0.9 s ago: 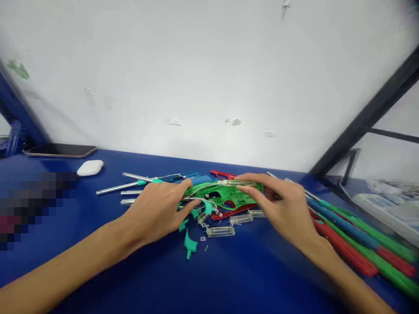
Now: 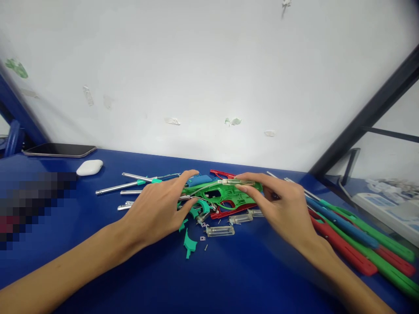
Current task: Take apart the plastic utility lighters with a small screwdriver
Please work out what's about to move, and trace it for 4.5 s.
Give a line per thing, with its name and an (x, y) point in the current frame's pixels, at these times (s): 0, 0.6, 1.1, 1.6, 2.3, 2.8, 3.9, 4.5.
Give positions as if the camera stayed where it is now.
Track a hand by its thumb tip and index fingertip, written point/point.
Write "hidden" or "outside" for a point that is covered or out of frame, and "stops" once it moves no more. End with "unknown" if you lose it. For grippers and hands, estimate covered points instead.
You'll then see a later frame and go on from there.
small screwdriver with translucent handle: (275, 197) (272, 197) (267, 196) (268, 196) (267, 200) (287, 186) (262, 204) hidden
green lighter casing half, open side up: (232, 193) (233, 193) (232, 194) (232, 194) (226, 199) (231, 181) (212, 222) (232, 194)
clear fuel tank: (236, 182) (234, 183) (232, 183) (232, 183) (227, 190) (246, 169) (223, 201) (240, 178)
left hand: (194, 197)/(197, 174) (191, 199)/(198, 183) (192, 203)/(204, 208) (196, 207)/(200, 213) (202, 196)/(202, 197) (196, 191)/(198, 188) (200, 201)/(209, 207) (194, 192)/(195, 197)
right hand: (241, 185)/(236, 180) (239, 186)/(236, 183) (238, 186)/(234, 183) (238, 186)/(234, 184) (235, 191)/(230, 188) (256, 171)/(252, 171) (228, 196)/(225, 202) (246, 173)/(243, 183)

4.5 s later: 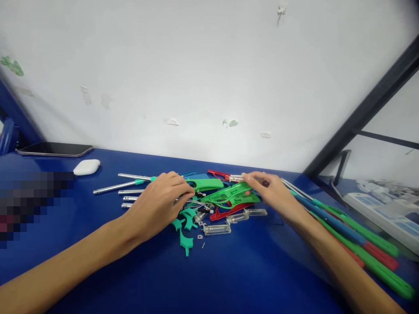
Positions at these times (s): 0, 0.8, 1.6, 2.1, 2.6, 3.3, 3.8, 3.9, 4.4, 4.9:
small screwdriver with translucent handle: hidden hidden hidden hidden hidden (285, 174) (272, 187) (269, 188) (271, 173) (270, 176)
green lighter casing half, open side up: (229, 193) (238, 189) stops
red utility lighter body: (347, 250) hidden (320, 224) (222, 215) (215, 184) (218, 194) (225, 200) stops
left hand: (192, 192)/(193, 197) (200, 207)/(204, 213) (201, 206)/(209, 209) (211, 218)/(220, 186) (195, 192)/(200, 182) (193, 197)/(207, 189) (193, 200)/(211, 193) stops
right hand: (242, 173)/(240, 183) (257, 172)/(256, 180) (313, 223)/(322, 221) (213, 213)/(216, 197) (241, 169)/(236, 185) (306, 150)/(293, 165) (320, 159)/(315, 172) (317, 159)/(313, 172) (292, 154)/(280, 161) (280, 161)/(278, 154)

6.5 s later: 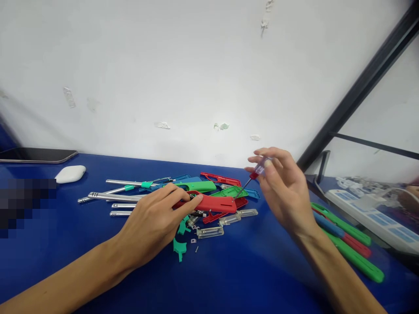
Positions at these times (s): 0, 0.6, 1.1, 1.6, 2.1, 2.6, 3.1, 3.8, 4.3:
small screwdriver with translucent handle: (254, 174) (253, 172) (253, 170) (253, 171) (252, 170) (260, 172) (281, 209) hidden hidden
red utility lighter body: (211, 203) (212, 203) (211, 202) (210, 201) (210, 200) (210, 200) (208, 196) (191, 181) (206, 186)
left hand: (181, 203)/(202, 198) (180, 202)/(201, 197) (178, 201)/(201, 197) (178, 200)/(200, 196) (178, 200)/(200, 196) (176, 199)/(199, 194) (175, 197)/(197, 191) (168, 186)/(183, 179) (182, 195)/(192, 181)
right hand: (263, 164)/(262, 156) (259, 165)/(263, 152) (258, 164)/(262, 145) (257, 166)/(265, 147) (255, 166)/(262, 150) (269, 162)/(268, 142) (221, 188)/(239, 204) (225, 195)/(226, 202) (237, 173)/(232, 196)

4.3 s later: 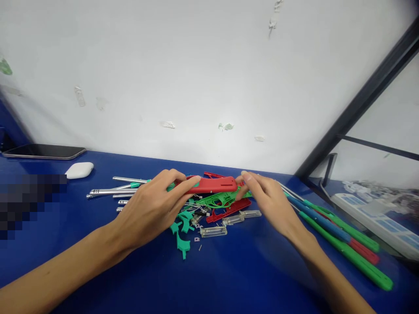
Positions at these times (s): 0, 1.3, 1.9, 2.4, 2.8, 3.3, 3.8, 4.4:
small screwdriver with translucent handle: hidden (270, 192) (267, 192) (265, 194) (264, 194) hidden hidden (252, 228)
red utility lighter body: (211, 185) (224, 192) (223, 190) (220, 191) (221, 191) (224, 186) (223, 188) (217, 188)
left hand: (186, 193)/(197, 180) (185, 195)/(179, 209) (190, 196)/(200, 190) (180, 194)/(195, 198) (176, 194)/(195, 198) (189, 194)/(195, 193) (192, 194)/(190, 197) (187, 187)/(188, 188)
right hand: (242, 173)/(236, 196) (234, 194)/(233, 186) (233, 188)/(232, 184) (230, 191)/(229, 186) (230, 190)/(229, 184) (234, 181)/(229, 172) (238, 184)/(230, 172) (234, 187)/(229, 178)

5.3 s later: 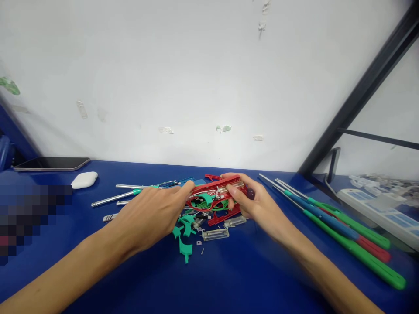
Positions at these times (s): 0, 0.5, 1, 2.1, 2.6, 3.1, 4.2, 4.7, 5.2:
small screwdriver with translucent handle: hidden hidden hidden (270, 180) (275, 173) (271, 186) (251, 215) (253, 217) hidden
red utility lighter body: (216, 189) (215, 188) (222, 190) (232, 170) (250, 158) (227, 186) (213, 215) (214, 215) (247, 206)
red lighter casing cover: (213, 183) (210, 182) (214, 171) (191, 151) (199, 181) (209, 201) hidden hidden (210, 201)
clear fuel tank: (229, 188) (228, 188) (227, 187) (252, 169) (268, 158) (243, 173) (221, 203) (222, 201) (250, 188)
left hand: (174, 202)/(183, 203) (182, 192)/(189, 187) (189, 181)/(181, 198) (178, 166)/(170, 181) (184, 189)/(179, 194) (177, 200)/(189, 190) (203, 202)/(207, 207) (198, 199)/(200, 208) (198, 204)/(198, 210)
right hand: (226, 184)/(220, 178) (226, 185)/(221, 179) (227, 185)/(225, 183) (249, 165)/(247, 167) (275, 152)/(264, 160) (248, 167)/(245, 182) (220, 199)/(215, 203) (220, 198)/(215, 202) (248, 178)/(261, 196)

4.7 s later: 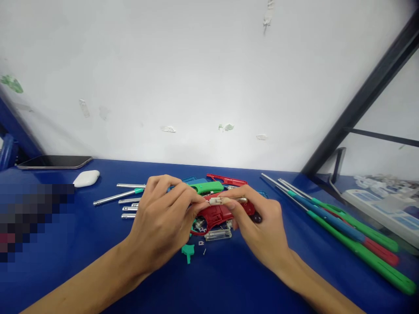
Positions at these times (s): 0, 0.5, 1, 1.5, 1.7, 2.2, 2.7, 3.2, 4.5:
small screwdriver with translucent handle: (257, 217) hidden hidden hidden hidden hidden hidden hidden (256, 182)
red utility lighter body: (216, 215) (249, 206) (263, 221) (265, 209) (259, 200) (250, 184) (252, 188) stops
red lighter casing cover: hidden (219, 201) (216, 202) (215, 178) (194, 168) (187, 176) (177, 177) (166, 178) (166, 178)
clear fuel tank: (224, 201) (253, 188) (257, 204) stops
blue utility lighter: (340, 225) hidden hidden hidden hidden hidden hidden (307, 191) (200, 173)
left hand: (200, 199)/(202, 207) (200, 204)/(200, 210) (195, 204)/(197, 195) (188, 185)/(192, 184) (177, 175)/(178, 173) (184, 193)/(184, 185) (173, 183)/(170, 176) (174, 178)/(172, 172) (202, 194)/(199, 185)
right hand: (222, 198)/(217, 202) (251, 177)/(264, 197) (255, 200)/(261, 205) (261, 186)/(260, 190) (265, 175)/(268, 189) (269, 184)/(270, 183) (288, 191)/(293, 188) (291, 184)/(298, 181) (268, 149)/(248, 185)

